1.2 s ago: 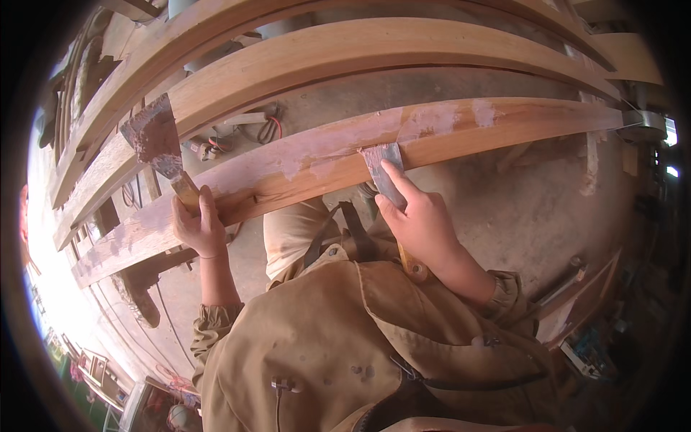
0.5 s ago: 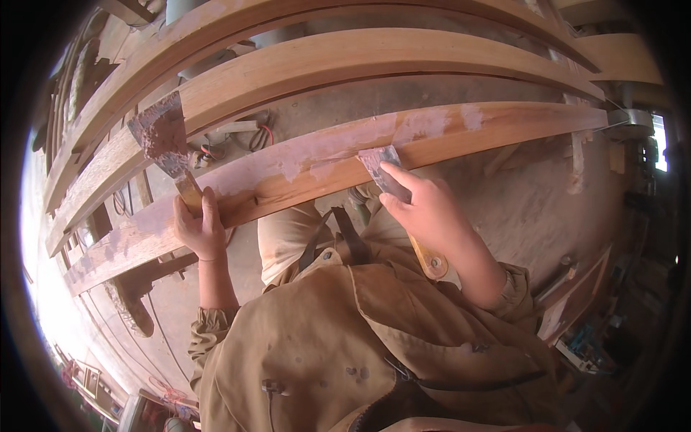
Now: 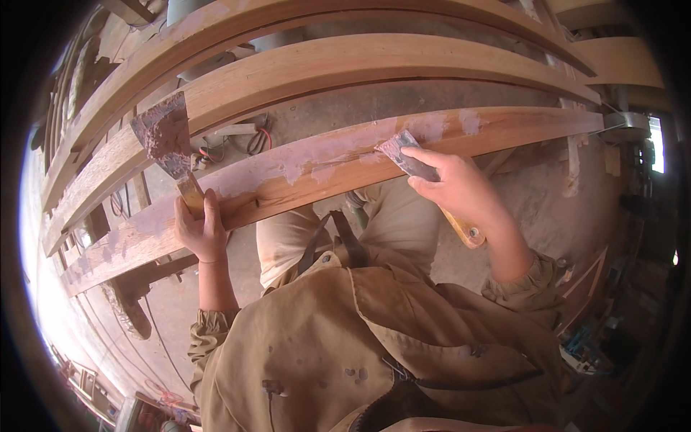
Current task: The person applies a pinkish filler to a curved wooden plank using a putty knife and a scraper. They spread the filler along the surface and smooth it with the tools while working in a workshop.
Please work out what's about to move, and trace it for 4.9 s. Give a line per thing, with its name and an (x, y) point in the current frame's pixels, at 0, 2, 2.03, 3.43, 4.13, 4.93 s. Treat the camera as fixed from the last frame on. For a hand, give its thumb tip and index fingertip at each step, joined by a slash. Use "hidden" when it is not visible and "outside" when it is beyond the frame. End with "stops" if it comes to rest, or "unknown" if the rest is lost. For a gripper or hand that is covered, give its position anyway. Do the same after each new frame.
wide scraper with a heap of pink filler: (174, 158) (209, 150) (222, 139) (364, 145) (361, 141) (355, 135)
narrow putty knife with a yellow handle: (424, 175) (469, 204) (475, 205) (499, 151) (497, 150) (508, 145)
left hand: (208, 192)/(199, 198) (241, 193)/(231, 199) (253, 188)/(241, 194) (359, 185)/(349, 166) (356, 183)/(345, 164) (352, 179)/(340, 168)
right hand: (417, 183)/(411, 151) (455, 205)/(468, 176) (462, 205)/(476, 179) (493, 146)/(489, 131) (488, 142)/(484, 124) (501, 136)/(501, 119)

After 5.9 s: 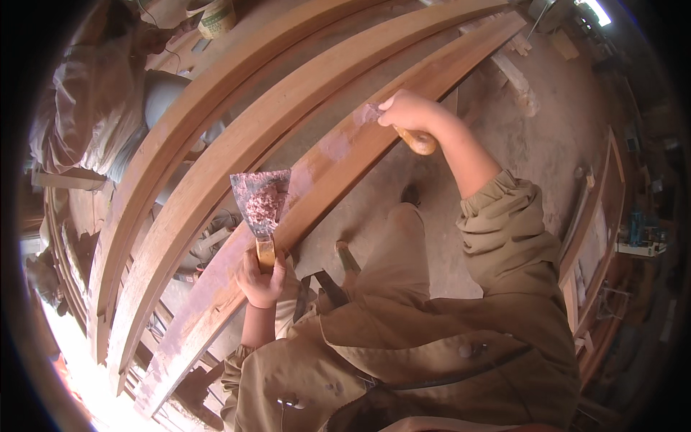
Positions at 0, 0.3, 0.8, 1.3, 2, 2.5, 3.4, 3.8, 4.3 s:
narrow putty knife with a yellow handle: (395, 123) (414, 146) (393, 167) (395, 144) (405, 133) (406, 145) (399, 157) (411, 118) (413, 109)
right hand: (382, 125)/(381, 113) (394, 148)/(387, 132) (383, 168)/(380, 145) (383, 150)/(373, 136) (394, 141)/(383, 127) (397, 148)/(390, 127) (389, 156)/(380, 150) (410, 121)/(394, 96) (411, 116)/(394, 95)

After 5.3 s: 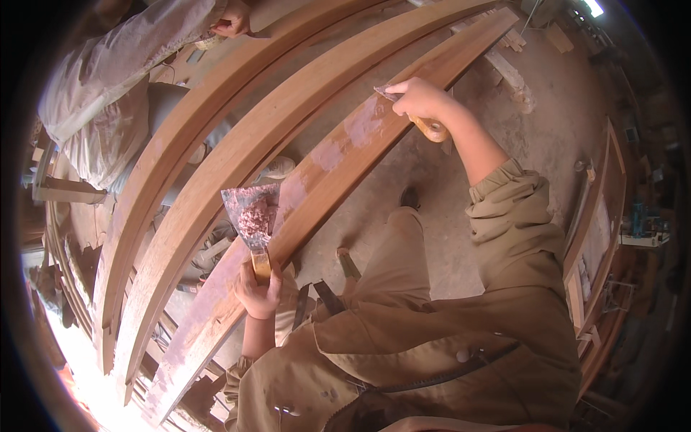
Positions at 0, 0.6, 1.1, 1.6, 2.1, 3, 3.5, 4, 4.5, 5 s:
wide scraper with a heap of pink filler: (255, 231) (254, 231) (252, 229) (250, 221) (252, 219) (288, 212) (308, 201) (234, 124) (230, 100) (310, 101)
narrow putty knife with a yellow handle: (406, 109) (405, 113) (413, 136) (405, 141) (411, 125) (362, 225) (377, 220) (287, 156) (291, 133) (360, 102)
left hand: (274, 265)/(261, 260) (275, 265)/(261, 261) (273, 262)/(260, 260) (273, 257)/(258, 258) (271, 256)/(259, 258) (321, 255)/(313, 247) (336, 254)/(326, 244) (264, 173)/(249, 160) (273, 137)/(246, 126) (375, 127)/(358, 130)
right hand: (403, 113)/(386, 94) (406, 116)/(392, 102) (410, 137)/(391, 124) (397, 147)/(388, 121) (407, 132)/(395, 114) (361, 221)/(358, 191) (428, 242)/(424, 239) (420, 164)/(418, 169) (430, 151)/(429, 158) (454, 137)/(452, 145)

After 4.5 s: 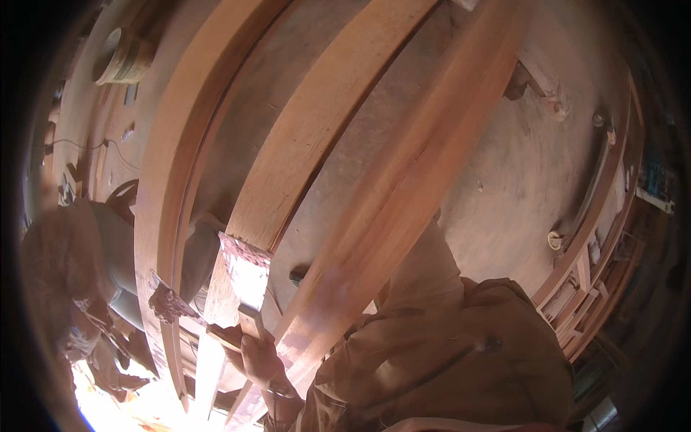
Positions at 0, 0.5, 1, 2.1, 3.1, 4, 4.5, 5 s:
wide scraper with a heap of pink filler: (184, 312) (254, 363) (375, 246) (247, 317) stops
narrow putty knife with a yellow handle: (249, 302) (299, 297) (452, 201) (400, 260) (383, 242) (337, 212) (356, 186) (355, 185)
left hand: (240, 339)/(212, 321) (320, 352)/(306, 348) (438, 268)/(418, 258) (298, 312)/(292, 320) (298, 313)/(295, 324) (297, 310)/(287, 318) stops
right hand: (420, 173)/(419, 178) (450, 154)/(448, 160) (458, 204)/(421, 164) (389, 271)/(376, 243) (389, 256)/(356, 242) (346, 225)/(332, 224) (368, 194)/(342, 199) (361, 199)/(341, 200)

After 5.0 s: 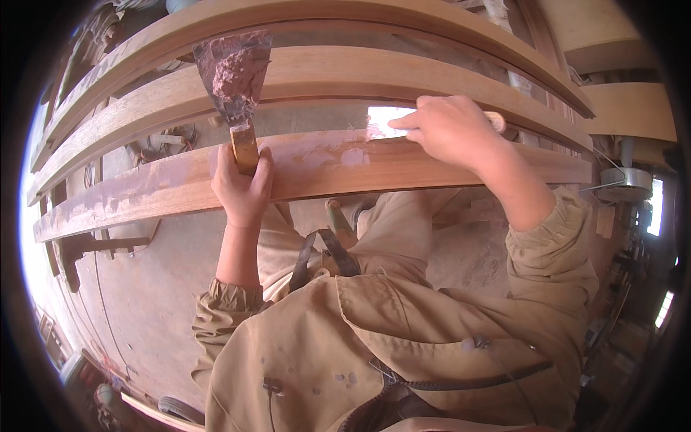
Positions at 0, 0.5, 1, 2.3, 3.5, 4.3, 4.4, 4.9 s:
narrow putty knife with a yellow handle: (419, 123) (433, 120) (417, 120) (439, 132) (460, 135) (444, 125) (463, 118) (459, 127)
right hand: (413, 132)/(397, 125) (422, 130)/(408, 123) (422, 131)/(403, 122) (433, 143)/(417, 131) (459, 146)/(444, 132) (438, 134)/(425, 129) (450, 131)/(437, 124) (457, 136)/(440, 126)

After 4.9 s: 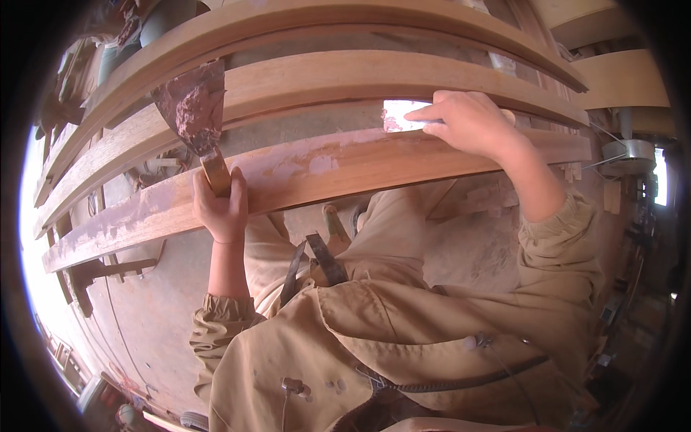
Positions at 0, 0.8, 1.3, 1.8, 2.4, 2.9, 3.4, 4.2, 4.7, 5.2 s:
narrow putty knife with a yellow handle: (434, 117) (424, 117) (438, 181) (397, 199) (412, 198) (423, 192) (404, 212) (388, 199) (400, 186) (398, 196)
right hand: (432, 127)/(413, 118) (425, 126)/(407, 122) (428, 179)/(426, 152) (384, 201)/(393, 173) (402, 191)/(408, 168) (409, 183)/(411, 163) (393, 205)/(390, 188) (376, 197)/(379, 166) (389, 184)/(384, 157) (386, 194)/(385, 170)

